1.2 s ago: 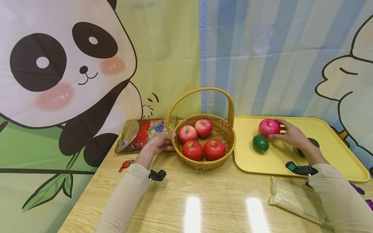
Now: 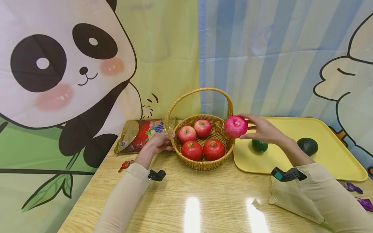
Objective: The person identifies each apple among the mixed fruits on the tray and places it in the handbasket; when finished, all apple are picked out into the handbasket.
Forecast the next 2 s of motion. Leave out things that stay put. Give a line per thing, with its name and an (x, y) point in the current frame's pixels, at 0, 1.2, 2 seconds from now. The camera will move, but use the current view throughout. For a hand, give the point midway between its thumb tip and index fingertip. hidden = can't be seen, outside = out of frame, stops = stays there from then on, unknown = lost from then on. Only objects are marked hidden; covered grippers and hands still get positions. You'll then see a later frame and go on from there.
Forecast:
pink-red apple: (236, 126) (217, 129) (217, 132)
right hand: (238, 127) (219, 130) (217, 132)

